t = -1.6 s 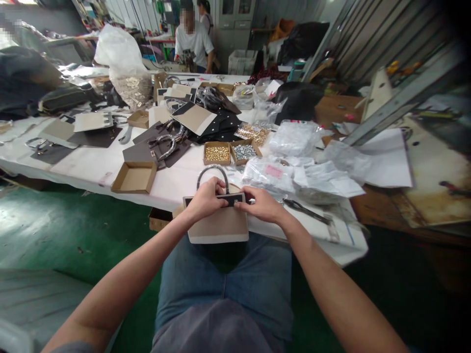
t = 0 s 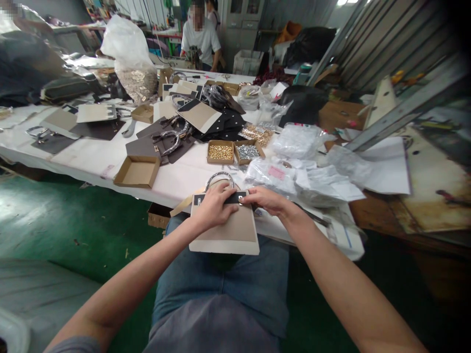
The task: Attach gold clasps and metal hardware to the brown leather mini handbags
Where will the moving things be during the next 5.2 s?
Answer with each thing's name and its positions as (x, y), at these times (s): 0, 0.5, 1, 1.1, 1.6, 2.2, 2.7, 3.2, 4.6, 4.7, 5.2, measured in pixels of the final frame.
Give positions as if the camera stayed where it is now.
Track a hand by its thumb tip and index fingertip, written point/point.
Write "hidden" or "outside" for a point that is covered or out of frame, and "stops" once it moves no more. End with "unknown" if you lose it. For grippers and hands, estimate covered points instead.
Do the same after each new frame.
right hand: (241, 203)/(244, 202) (239, 200)/(248, 200) (240, 201)/(251, 202) (240, 201)/(250, 202) (242, 196)/(239, 195) (239, 205)/(237, 194) (238, 206)/(235, 193) (238, 204)/(237, 193) (240, 204)/(239, 199) (240, 204)/(239, 200) (241, 200)/(240, 184)

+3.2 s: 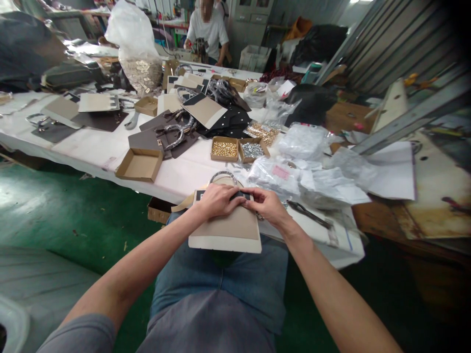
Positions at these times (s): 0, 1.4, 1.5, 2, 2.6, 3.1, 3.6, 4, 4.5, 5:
long black metal tool: (309, 215) (309, 215) (309, 215) (309, 215) (309, 215) (309, 215) (309, 215) (310, 211) (288, 194) (248, 191)
left hand: (244, 199)/(238, 195) (244, 211)/(239, 195) (245, 213)/(239, 196) (245, 202)/(237, 189) (238, 193)/(229, 194) stops
right hand: (242, 202)/(240, 191) (244, 202)/(242, 197) (244, 202)/(242, 198) (245, 198)/(244, 182) (244, 195)/(241, 185) (242, 195)/(242, 188) (262, 192)/(262, 182) (299, 212)/(302, 209) (306, 178)/(299, 193) (273, 185)/(265, 203)

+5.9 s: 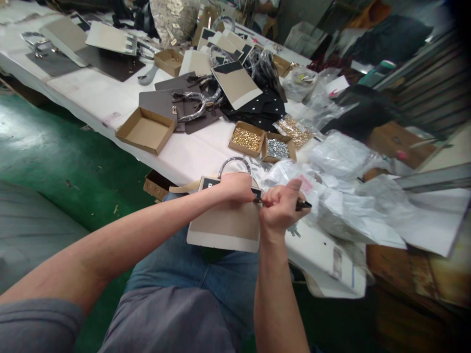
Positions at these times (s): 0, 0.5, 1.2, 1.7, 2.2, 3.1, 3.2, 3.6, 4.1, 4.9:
long black metal tool: (281, 202) (284, 190) (269, 177) (273, 178) (278, 190) (304, 203) (296, 204) (279, 200) stops
right hand: (298, 180)/(278, 205) (292, 158)/(288, 187) (266, 144)/(277, 162) (268, 144)/(276, 168) (282, 159)/(277, 187) (319, 176)/(300, 205) (315, 180)/(295, 209) (290, 177)/(278, 204) (284, 178)/(274, 203) (286, 174)/(277, 200)

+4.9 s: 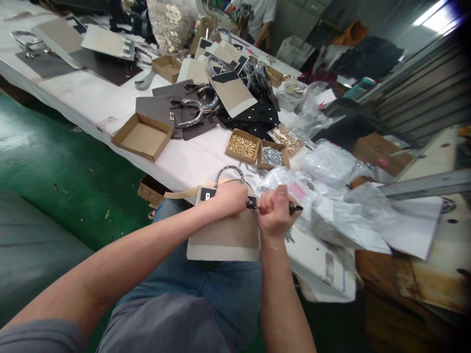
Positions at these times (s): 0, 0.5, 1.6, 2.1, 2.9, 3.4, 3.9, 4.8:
beige handbag panel with handle: (226, 226) (226, 225) (221, 225) (223, 223) (222, 220) (224, 220) (225, 213) (230, 211)
long black metal tool: (276, 207) (276, 204) (328, 227) (318, 240) stops
left hand: (243, 199)/(240, 200) (244, 199)/(240, 200) (249, 196)/(239, 199) (250, 196)/(241, 198) (211, 187)/(206, 179) (204, 194)/(205, 200) (202, 189)/(200, 198) (208, 179)/(201, 190)
right hand: (282, 185)/(274, 210) (281, 179)/(273, 204) (337, 206)/(335, 228) (315, 232)/(317, 231) (255, 208)/(257, 197) (256, 208)/(257, 197) (254, 203)/(255, 198) (254, 196)/(253, 193)

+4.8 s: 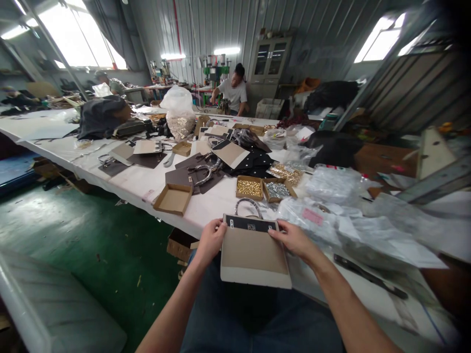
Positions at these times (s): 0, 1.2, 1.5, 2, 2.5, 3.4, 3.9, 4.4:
beige handbag panel with handle: (253, 250) (254, 237) (255, 239) (249, 239) stops
long tan tape strip: (198, 244) (198, 244) (213, 240) (212, 242) (219, 260) (167, 223) (183, 219) (180, 243)
left hand: (226, 223)/(222, 232) (220, 211)/(220, 215) (176, 231)/(181, 235) (173, 271)/(183, 279) (156, 272)/(171, 264) (156, 242)/(144, 234) (193, 284)/(186, 264) (180, 267)/(182, 266)
right hand: (268, 230)/(267, 228) (267, 227)/(275, 223) (269, 227)/(280, 216) (181, 253)/(187, 250) (195, 261)/(201, 263) (158, 262)/(175, 234) (162, 224)/(168, 213) (179, 281)/(165, 310)

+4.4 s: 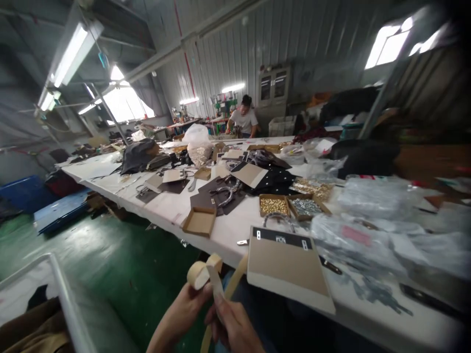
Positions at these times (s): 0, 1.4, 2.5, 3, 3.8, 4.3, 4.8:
long tan tape strip: (209, 272) (277, 327) (271, 306) (269, 285) (279, 238) (278, 239) (274, 238)
left hand: (217, 287)/(218, 288) (270, 333)/(264, 352) (269, 303)/(279, 311) (266, 283)/(265, 299) (272, 231)/(263, 237) (273, 234)/(263, 239) (272, 236)/(263, 240)
right hand: (218, 302)/(206, 337) (286, 309)/(273, 318) (276, 306)/(281, 332) (282, 281)/(282, 280) (286, 237)/(289, 229) (286, 239)/(288, 232) (275, 236)/(280, 238)

